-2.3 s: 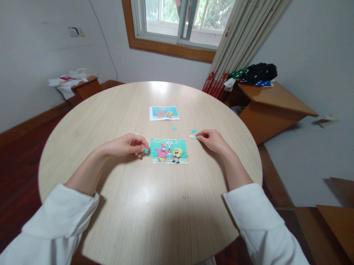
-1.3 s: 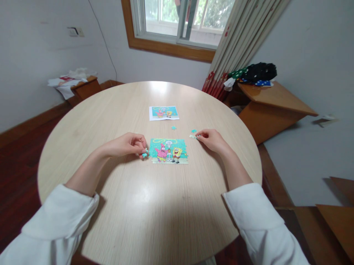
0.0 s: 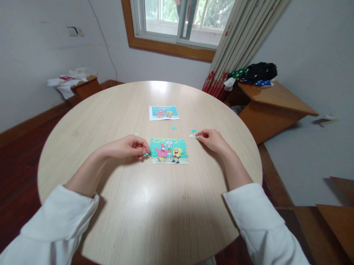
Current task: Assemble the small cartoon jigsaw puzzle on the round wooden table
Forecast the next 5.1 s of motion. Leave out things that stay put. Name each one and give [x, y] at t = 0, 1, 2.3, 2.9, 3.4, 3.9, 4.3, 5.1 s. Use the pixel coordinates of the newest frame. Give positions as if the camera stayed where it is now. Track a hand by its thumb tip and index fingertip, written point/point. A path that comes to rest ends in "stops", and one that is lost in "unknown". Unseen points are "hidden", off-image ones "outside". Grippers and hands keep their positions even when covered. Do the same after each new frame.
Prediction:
teal puzzle piece: [145, 155] [147, 154] [163, 152] [172, 151] [189, 153] stops
left hand: [147, 154]/[148, 157] [146, 155]/[154, 153] [168, 152]/[163, 151] [173, 153]/[169, 153] [172, 170]/[179, 158] stops
right hand: [197, 137]/[195, 137] [197, 137]/[194, 137] [190, 134]/[187, 134] [172, 154]/[171, 150] [188, 155]/[190, 152] [186, 156]/[189, 153] [185, 156]/[192, 151] [190, 154]/[198, 151]

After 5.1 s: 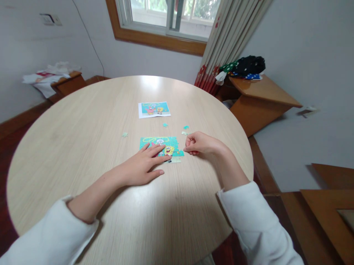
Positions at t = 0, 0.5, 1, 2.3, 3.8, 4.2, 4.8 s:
left hand: [163, 172]/[171, 159] [164, 169]/[171, 159] [139, 135]/[142, 141] [137, 158]/[136, 155] [140, 153]/[145, 155] [138, 149]/[143, 151] [146, 150]/[142, 155]
right hand: [182, 152]/[190, 149] [183, 155]/[189, 151] [190, 128]/[195, 130] [193, 132]/[194, 134] [154, 157]/[148, 155] stops

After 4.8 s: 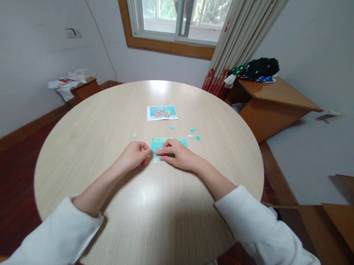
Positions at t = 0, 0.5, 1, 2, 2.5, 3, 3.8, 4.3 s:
teal puzzle piece: [152, 154] [136, 151] hidden hidden hidden hidden [133, 149] [133, 149]
teal puzzle piece: [154, 148] [154, 148] [154, 148] [154, 148] [155, 148] [154, 148] [128, 132] [120, 141]
left hand: [154, 151]/[149, 156] [139, 150]/[127, 156] [143, 145]/[140, 154] [145, 147]/[151, 147] [153, 146]/[153, 148] [155, 150]/[153, 156] [126, 134]/[125, 139] [119, 142]/[114, 146]

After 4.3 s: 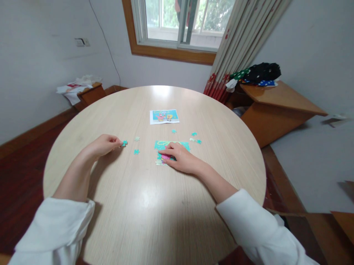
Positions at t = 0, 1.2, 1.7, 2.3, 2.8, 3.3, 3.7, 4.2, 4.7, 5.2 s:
teal puzzle piece: [199, 141] hidden hidden [198, 135] [205, 140] [201, 141] [200, 142] [199, 143] [200, 144] [203, 157]
left hand: [124, 144]/[119, 148] [121, 147]/[115, 151] [128, 136]/[124, 144] [148, 145]/[145, 153] [167, 165]/[171, 155] [165, 164]/[171, 157] [165, 165]/[169, 157] [163, 165]/[168, 158] [162, 167]/[167, 158] [160, 169]/[165, 161]
right hand: [163, 159]/[157, 154] [195, 136]/[192, 133] [196, 136]/[196, 136] [196, 136]/[196, 134] [202, 134]/[203, 135] [201, 141]/[198, 136] [199, 144]/[197, 136] [197, 146]/[196, 137] [198, 147]/[196, 138] [201, 159]/[198, 150]

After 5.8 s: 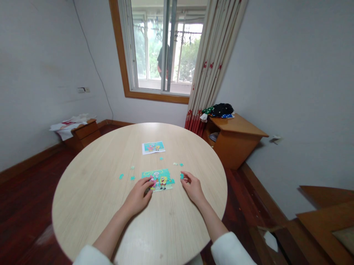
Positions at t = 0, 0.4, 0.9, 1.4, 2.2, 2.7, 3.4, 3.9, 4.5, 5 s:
teal puzzle piece: [182, 177] [183, 177] [182, 178] [181, 179] [176, 166] [178, 165] [180, 163] stops
teal puzzle piece: [181, 165] [181, 165] [181, 165] [181, 165] hidden hidden [182, 156] [180, 157] [179, 158] hidden
left hand: [151, 189]/[155, 184] [150, 192]/[158, 186] [151, 199]/[156, 189] [151, 198]/[157, 190] [169, 177]/[166, 182] [146, 164]/[141, 167] [130, 156]/[124, 158] [116, 155]/[118, 159] [134, 166]/[133, 165] [133, 167]/[133, 167]
right hand: [182, 179]/[180, 172] [182, 180]/[180, 172] [182, 182]/[180, 174] [182, 182]/[178, 174] [176, 162]/[173, 159] [172, 159]/[171, 158] [183, 154]/[181, 153] [181, 156]/[180, 155] [180, 156]/[179, 155] [175, 162]/[175, 160]

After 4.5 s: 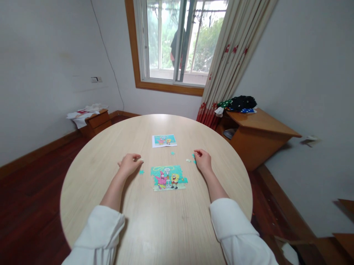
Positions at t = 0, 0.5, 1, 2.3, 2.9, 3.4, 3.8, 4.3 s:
pale green puzzle piece: [142, 160] [141, 160] [143, 154] [162, 164] stops
pale green puzzle piece: [188, 160] [188, 160] [188, 161] [169, 161] [168, 162] stops
left hand: [143, 161]/[141, 159] [142, 161]/[141, 161] [144, 153]/[143, 152] [164, 164]/[164, 161] stops
right hand: [195, 153]/[193, 152] [188, 159]/[189, 157] [188, 162]/[189, 161] [170, 161]/[170, 159] [169, 164]/[167, 159] [169, 166]/[166, 160] stops

